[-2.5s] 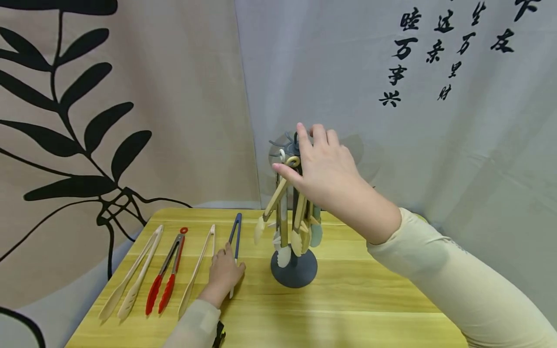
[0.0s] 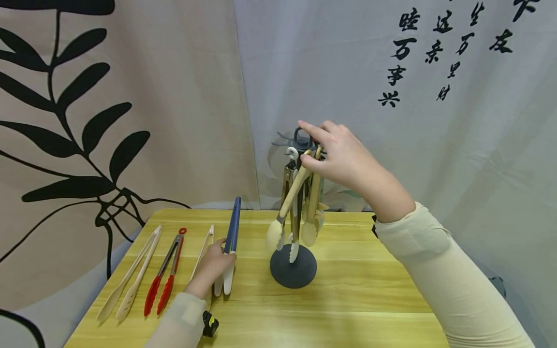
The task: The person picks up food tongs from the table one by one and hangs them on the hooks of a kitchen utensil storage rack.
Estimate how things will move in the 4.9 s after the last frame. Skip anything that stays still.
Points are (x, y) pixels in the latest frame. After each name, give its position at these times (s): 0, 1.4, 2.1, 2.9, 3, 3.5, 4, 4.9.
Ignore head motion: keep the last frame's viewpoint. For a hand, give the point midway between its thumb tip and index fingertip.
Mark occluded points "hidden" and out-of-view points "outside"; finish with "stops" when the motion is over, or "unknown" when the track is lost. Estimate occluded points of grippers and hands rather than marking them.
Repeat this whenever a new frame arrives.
blue tongs with white tips: (231, 246) (231, 213) (235, 198) (241, 189) (241, 189) (248, 187) (251, 188) (254, 188)
left hand: (224, 246) (226, 221) (231, 210) (236, 205) (237, 204) (241, 203) stops

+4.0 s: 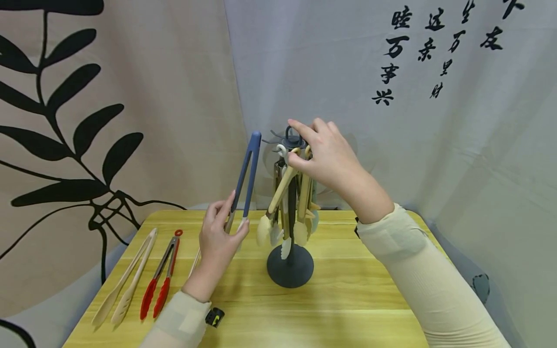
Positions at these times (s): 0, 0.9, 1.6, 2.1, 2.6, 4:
blue tongs with white tips: (245, 189) (248, 189) (253, 189) (252, 189) (256, 191) (272, 195)
left hand: (237, 206) (237, 207) (241, 208) (243, 209) (248, 212) (247, 219)

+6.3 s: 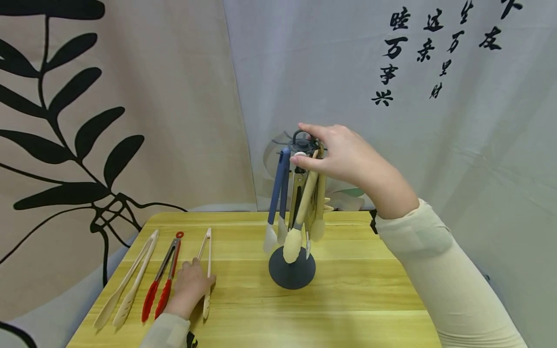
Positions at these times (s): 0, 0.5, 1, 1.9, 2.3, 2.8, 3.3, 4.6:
cream plastic tongs: (207, 267) (209, 268) (211, 259) (217, 241) (220, 233) (223, 224) (229, 215) (243, 200)
left hand: (199, 267) (200, 267) (203, 256) (212, 238) (216, 232) (220, 225) (226, 217) (241, 204)

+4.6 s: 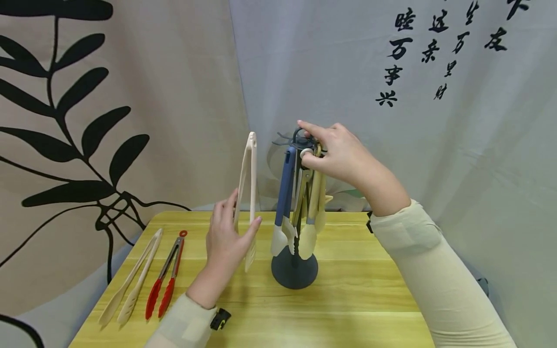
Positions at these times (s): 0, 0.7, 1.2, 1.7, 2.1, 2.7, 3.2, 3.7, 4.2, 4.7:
cream plastic tongs: (247, 199) (257, 195) (262, 191) (262, 189) (266, 189) stops
left hand: (245, 204) (252, 202) (254, 202) (255, 202) (257, 202) (261, 202) (257, 201) (255, 202) (258, 207) (259, 209)

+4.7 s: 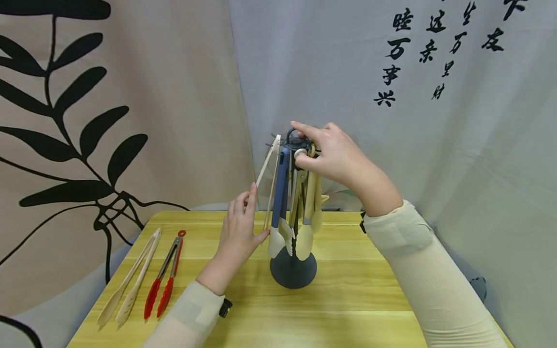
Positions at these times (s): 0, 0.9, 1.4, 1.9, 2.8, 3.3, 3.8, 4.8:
cream plastic tongs: (265, 188) (266, 185) (264, 186) (287, 202) stops
red and steel tongs: (167, 274) (167, 274) (167, 274) (167, 274) (167, 274) (167, 274) (177, 263) (176, 266)
left hand: (258, 209) (260, 211) (257, 212) (249, 214) (205, 239) (182, 255) (172, 267) (164, 274)

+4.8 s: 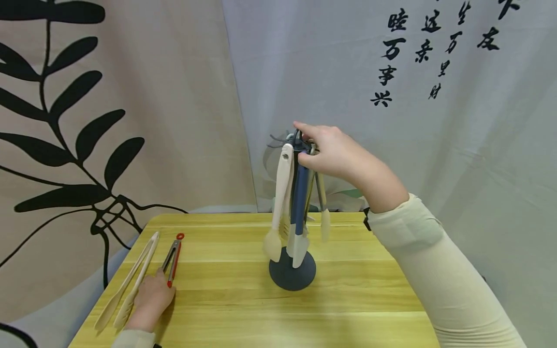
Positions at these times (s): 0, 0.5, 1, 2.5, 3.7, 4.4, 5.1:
red and steel tongs: (170, 271) (169, 271) (169, 271) (183, 239) (199, 214) (210, 207) (221, 206)
left hand: (162, 278) (162, 277) (160, 277) (176, 249) (197, 230) (208, 225) (221, 222)

